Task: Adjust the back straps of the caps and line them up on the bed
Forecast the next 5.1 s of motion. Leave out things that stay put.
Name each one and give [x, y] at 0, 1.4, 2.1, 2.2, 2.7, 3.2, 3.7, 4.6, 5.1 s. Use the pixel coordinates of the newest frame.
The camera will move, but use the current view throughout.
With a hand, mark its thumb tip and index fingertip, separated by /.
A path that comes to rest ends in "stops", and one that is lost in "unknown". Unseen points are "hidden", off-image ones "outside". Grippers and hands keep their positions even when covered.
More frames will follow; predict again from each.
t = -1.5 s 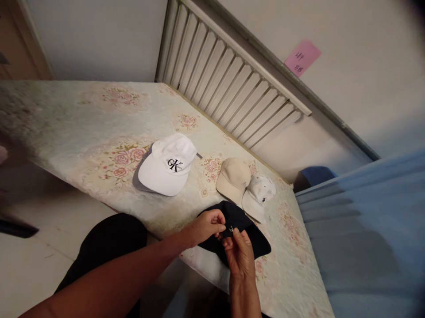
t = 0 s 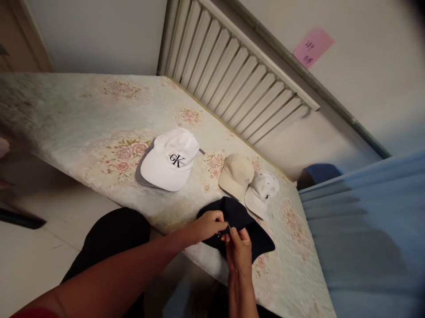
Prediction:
navy baseball cap: [236, 223] [234, 225] [234, 224] [234, 225] [234, 225] [237, 226] [246, 237] [293, 259] [296, 258]
left hand: [228, 224]/[223, 227] [220, 227]/[223, 227] [219, 227]/[221, 228] [219, 229]/[221, 230] [215, 220]/[218, 222] [221, 232]/[219, 223] [229, 244]/[227, 235] [277, 264]/[276, 249] [285, 265]/[283, 250]
right hand: [231, 227]/[232, 223] [229, 229]/[231, 224] [226, 227]/[224, 230] [227, 226]/[225, 230] [229, 225]/[230, 227] [230, 227]/[231, 226] [241, 243]/[239, 243] [310, 262]/[293, 247] [315, 265]/[294, 248]

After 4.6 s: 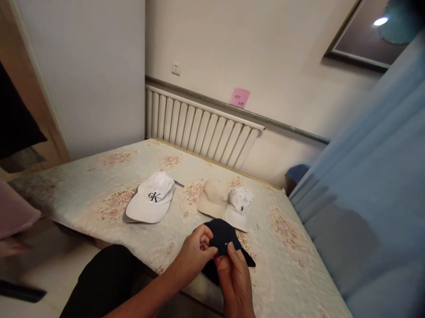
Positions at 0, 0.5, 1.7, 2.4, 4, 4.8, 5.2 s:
navy baseball cap: [223, 243] [226, 242] [219, 252] [223, 251] [226, 257] [218, 253] [217, 254]
left hand: [213, 250]/[212, 240] [218, 249]/[217, 239] [210, 251]/[209, 241] [207, 253]/[206, 243] [212, 251]/[219, 238] [215, 256]/[223, 239] [216, 257]/[223, 237]
right hand: [230, 240]/[224, 235] [237, 243]/[228, 236] [234, 242]/[221, 237] [239, 245]/[229, 235] unknown

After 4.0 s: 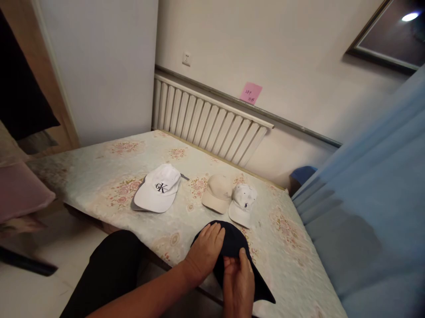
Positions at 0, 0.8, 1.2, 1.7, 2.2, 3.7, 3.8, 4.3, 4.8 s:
navy baseball cap: [232, 250] [224, 245] [223, 246] [224, 243] [228, 244] [229, 244] [229, 244] [232, 241] [231, 239]
left hand: [218, 243]/[225, 231] [221, 248]/[229, 233] [222, 249]/[229, 231] [201, 241]/[199, 221] [202, 242]/[210, 231] [210, 240]/[216, 228] [208, 240]/[215, 229] [220, 238]/[221, 235] [213, 246]/[219, 230]

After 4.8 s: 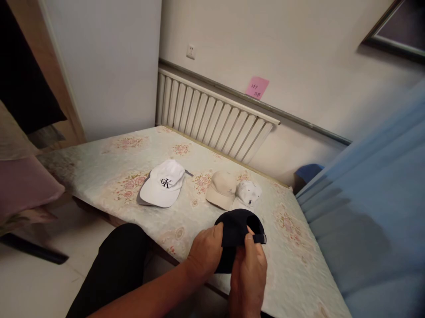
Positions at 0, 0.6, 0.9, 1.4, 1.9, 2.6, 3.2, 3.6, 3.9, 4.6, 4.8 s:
navy baseball cap: [236, 235] [223, 237] [223, 237] [230, 238] [235, 244] [232, 249] [233, 249] [236, 249] [238, 247] [236, 246] [238, 250]
left hand: [218, 241]/[224, 225] [222, 238]/[226, 224] [220, 241]/[225, 225] [211, 243]/[219, 225] [219, 247]/[225, 228] [211, 255]/[219, 236] [212, 256]/[221, 237] [215, 257]/[223, 236] [217, 255]/[224, 234] [221, 258]/[221, 236] [222, 259]/[221, 238]
right hand: [248, 233]/[245, 224] [228, 236]/[223, 237] [233, 239]/[225, 245] [236, 247]/[234, 239] [232, 247]/[225, 243] [227, 247]/[225, 246] unknown

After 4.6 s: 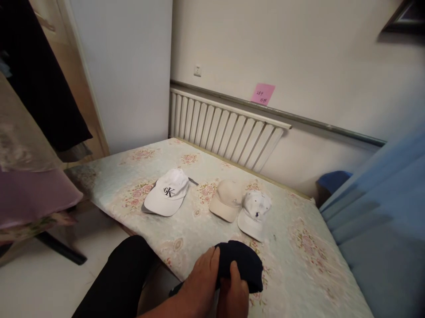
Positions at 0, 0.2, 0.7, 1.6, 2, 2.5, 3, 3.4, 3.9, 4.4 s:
navy baseball cap: [233, 265] [234, 269] [228, 271] [228, 272] [221, 276] [213, 276] [212, 269] [211, 271] [203, 271] [201, 261]
left hand: [215, 277]/[218, 251] [215, 278]/[218, 254] [206, 281]/[214, 255] [207, 302]/[215, 259] [201, 263]/[203, 258] [197, 264]/[204, 273] [192, 250]/[206, 253] [195, 245]/[211, 253] [193, 235]/[208, 244] [195, 228]/[209, 238]
right hand: [224, 266]/[229, 264] [225, 265]/[221, 268] [219, 267]/[221, 266] [222, 270]/[226, 268] [236, 272]/[235, 263] [235, 271]/[232, 259] [242, 270]/[225, 258] [239, 268]/[221, 261] [228, 267]/[213, 261] [223, 274]/[219, 264]

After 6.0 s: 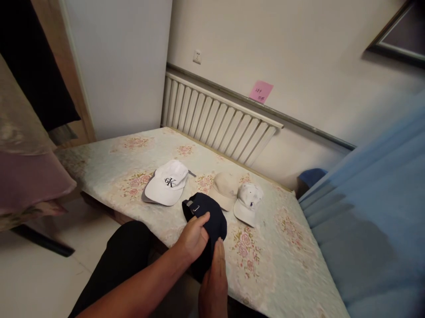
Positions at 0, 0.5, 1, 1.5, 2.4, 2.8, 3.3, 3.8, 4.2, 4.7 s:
navy baseball cap: [207, 231] [210, 230] [208, 245] [207, 247] [209, 249] [207, 253] [208, 255] [208, 255] [206, 251] [214, 249]
left hand: [212, 213]/[213, 209] [211, 212]/[217, 212] [215, 219]/[221, 215] [215, 223]/[221, 220] [212, 221]/[221, 220] [212, 223]/[225, 227] [212, 227]/[223, 232] [218, 248]/[224, 238] [222, 276]/[225, 273] [216, 259]/[220, 254]
right hand: [215, 271]/[217, 245] [198, 264]/[214, 238] [220, 243]/[231, 223] [213, 242]/[224, 221] [201, 244]/[212, 221] [229, 238]/[229, 226] [229, 238]/[227, 240] [232, 236]/[230, 241] [232, 231]/[229, 236] [197, 260]/[200, 236]

